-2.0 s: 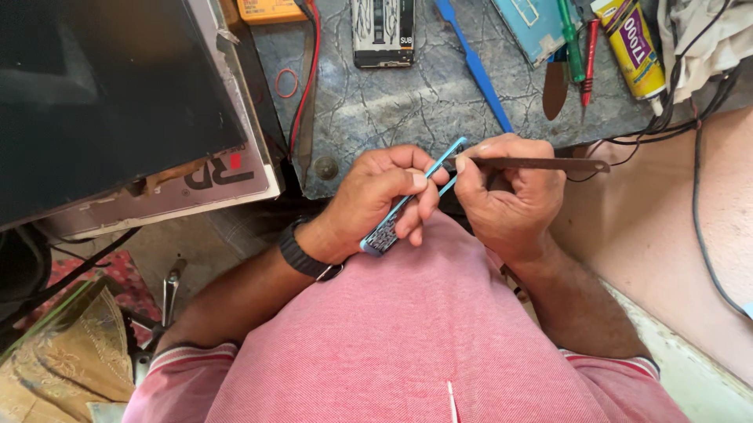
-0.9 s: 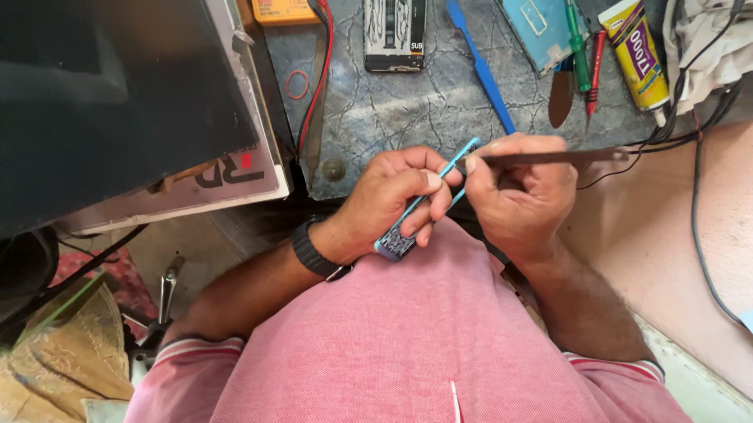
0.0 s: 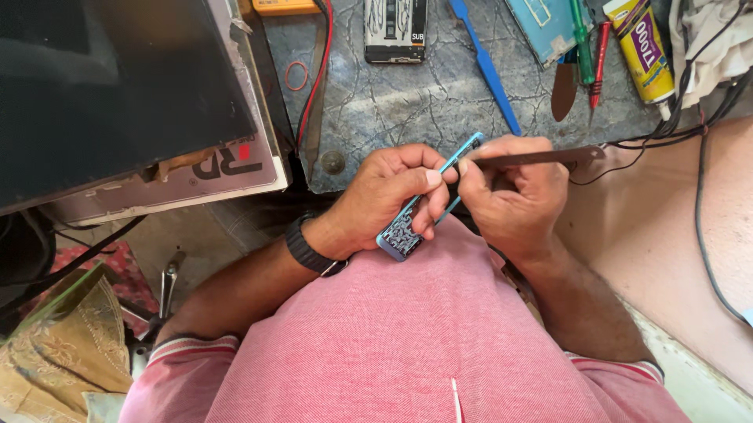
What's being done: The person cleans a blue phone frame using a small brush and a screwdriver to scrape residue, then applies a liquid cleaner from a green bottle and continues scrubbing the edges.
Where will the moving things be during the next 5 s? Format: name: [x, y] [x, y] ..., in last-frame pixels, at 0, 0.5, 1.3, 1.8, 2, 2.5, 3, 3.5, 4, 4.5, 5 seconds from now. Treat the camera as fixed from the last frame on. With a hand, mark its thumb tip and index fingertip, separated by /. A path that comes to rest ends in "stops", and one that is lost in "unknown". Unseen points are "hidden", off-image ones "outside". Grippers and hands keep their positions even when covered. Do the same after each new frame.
blue phone frame: [432, 197] [430, 195] [430, 192] [432, 196] [429, 193] [429, 198] [429, 193] [421, 163] [427, 165] [435, 136] [422, 131]
rusty flat metal blade: [532, 159] [537, 156] [539, 147] [535, 160] [529, 164] [521, 175] [535, 162] [508, 66] [445, 68] stops
green screwdriver: [581, 35] [581, 35] [581, 35] [581, 35] [581, 35] [581, 35] [581, 35] [581, 35] outside [509, 128] [505, 138]
left hand: [434, 171]/[449, 179] [434, 169]/[448, 178] [435, 167]/[448, 177] [434, 167]/[449, 176] [433, 165]/[447, 175] [431, 166]/[446, 174] [428, 162]/[444, 170] [414, 131]/[430, 136] [409, 137]/[425, 140] [417, 120]/[417, 114] [391, 123]/[388, 109]
right hand: [467, 159]/[494, 148] [470, 157]/[502, 146] [465, 158]/[491, 148] [469, 152]/[497, 145] [465, 157]/[493, 150] [467, 155]/[495, 148] [465, 148]/[494, 142] [478, 121]/[503, 64] [607, 25]/[623, 2] [486, 135]/[485, 111] [492, 111]/[509, 97]

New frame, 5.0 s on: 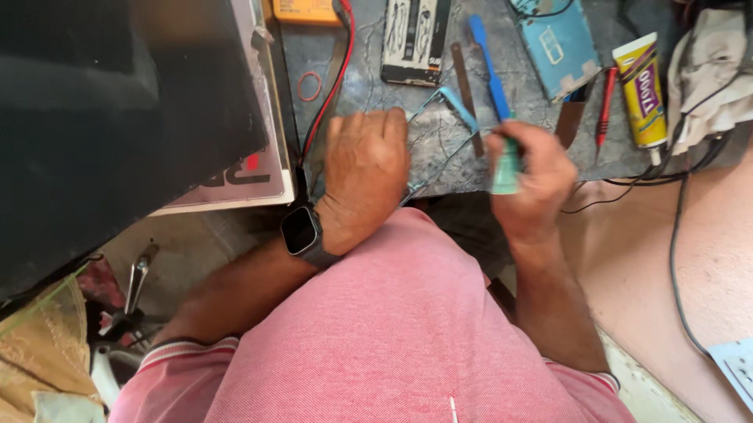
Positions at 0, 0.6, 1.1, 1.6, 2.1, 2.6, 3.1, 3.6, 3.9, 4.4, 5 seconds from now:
blue phone frame: [431, 146] [457, 173] [447, 191] [450, 199] [439, 207] [439, 206] [439, 211] [439, 211] [437, 216] [400, 194] [398, 184]
rusty flat metal blade: [466, 96] [466, 96] [466, 96] [466, 96] [466, 96] [466, 96] [466, 96] [466, 96] [466, 96] [466, 96] [480, 63]
green screwdriver: [508, 162] [540, 149] [544, 145] [516, 263] [494, 243] [501, 237] [499, 249] [507, 246] [507, 258] [560, 154] [445, 109]
left hand: [401, 134]/[401, 120] [423, 162]/[428, 149] [430, 146]/[490, 167] [451, 160]/[499, 155] [462, 158]/[505, 167] [460, 157]/[504, 165] [463, 151]/[511, 166] [470, 152]/[506, 170] [468, 157]/[506, 174] [425, 135]/[466, 147] [412, 119]/[463, 133]
right hand: [498, 136]/[516, 124] [512, 134]/[534, 126] [507, 151]/[533, 134] [486, 234]/[488, 217] [454, 211]/[463, 201] [458, 217]/[480, 210] [455, 222]/[481, 217] [462, 216]/[483, 215] [466, 225]/[491, 221] [504, 164]/[516, 157] [497, 93]/[499, 79]

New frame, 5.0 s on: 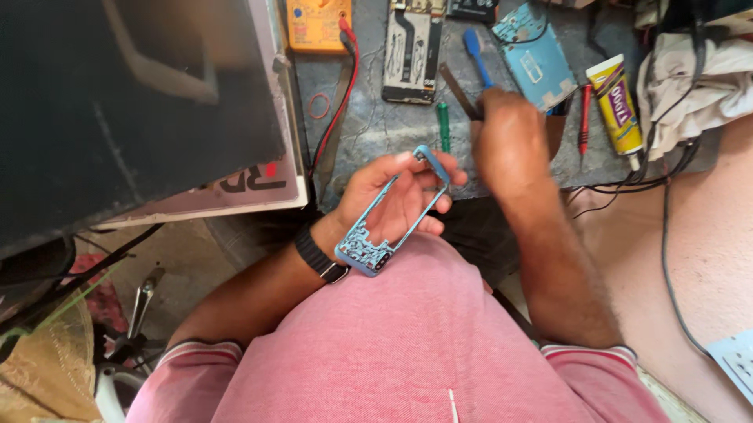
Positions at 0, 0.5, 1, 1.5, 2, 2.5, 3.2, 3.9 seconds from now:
blue phone frame: [393, 211] [403, 223] [401, 250] [410, 256] [416, 253] [415, 244] stops
rusty flat metal blade: [464, 99] [479, 132] [501, 182] [518, 222] [518, 230] [500, 230] [491, 228] [493, 229]
left hand: [404, 152]/[451, 162] [416, 155]/[461, 160] [430, 180]/[460, 200] [435, 190]/[478, 206] [448, 190]/[481, 212] [441, 182]/[474, 198] [443, 190]/[474, 197] [442, 183]/[470, 199]
right hand: [481, 123]/[482, 111] [484, 127]/[492, 122] [477, 197]/[492, 157] [464, 221]/[490, 210] [466, 228]/[495, 219] [439, 241]/[477, 223] [431, 233]/[467, 220] [431, 230]/[467, 216]

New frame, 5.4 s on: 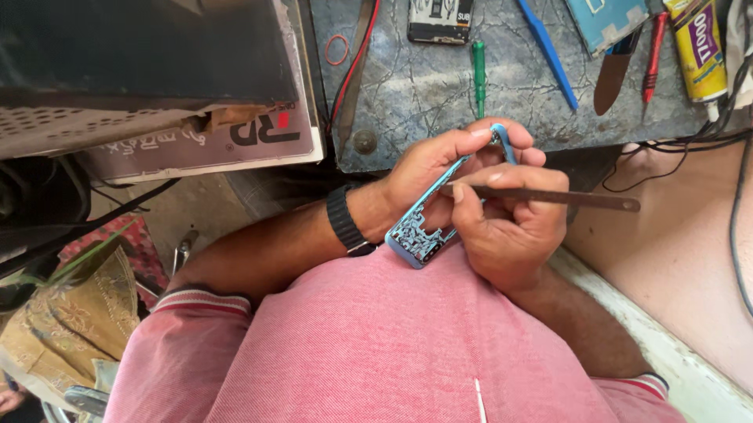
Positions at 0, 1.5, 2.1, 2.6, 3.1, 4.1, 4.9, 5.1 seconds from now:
rusty flat metal blade: [540, 196] [534, 226] [522, 208] [538, 198] [563, 174] [551, 162] stops
left hand: [484, 130]/[519, 146] [486, 138]/[519, 151] [484, 136]/[519, 148] [481, 132]/[516, 147] [474, 125]/[512, 147] [473, 126]/[507, 136] stops
right hand: [460, 191]/[501, 175] [463, 188]/[504, 184] [460, 186]/[500, 180] [472, 180]/[505, 175] [483, 170]/[511, 155] [471, 162]/[493, 152] [478, 158]/[498, 146] [483, 157]/[503, 145]

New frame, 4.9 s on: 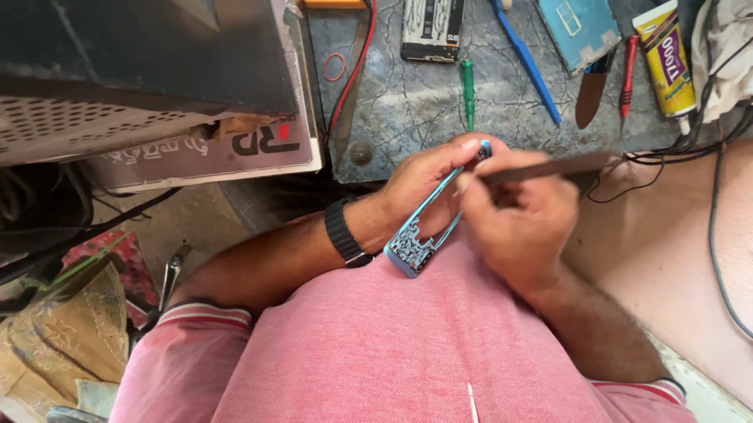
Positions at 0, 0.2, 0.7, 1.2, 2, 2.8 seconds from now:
rusty flat metal blade: [541, 170] [545, 173] [559, 151] [547, 178] [554, 158] [533, 187]

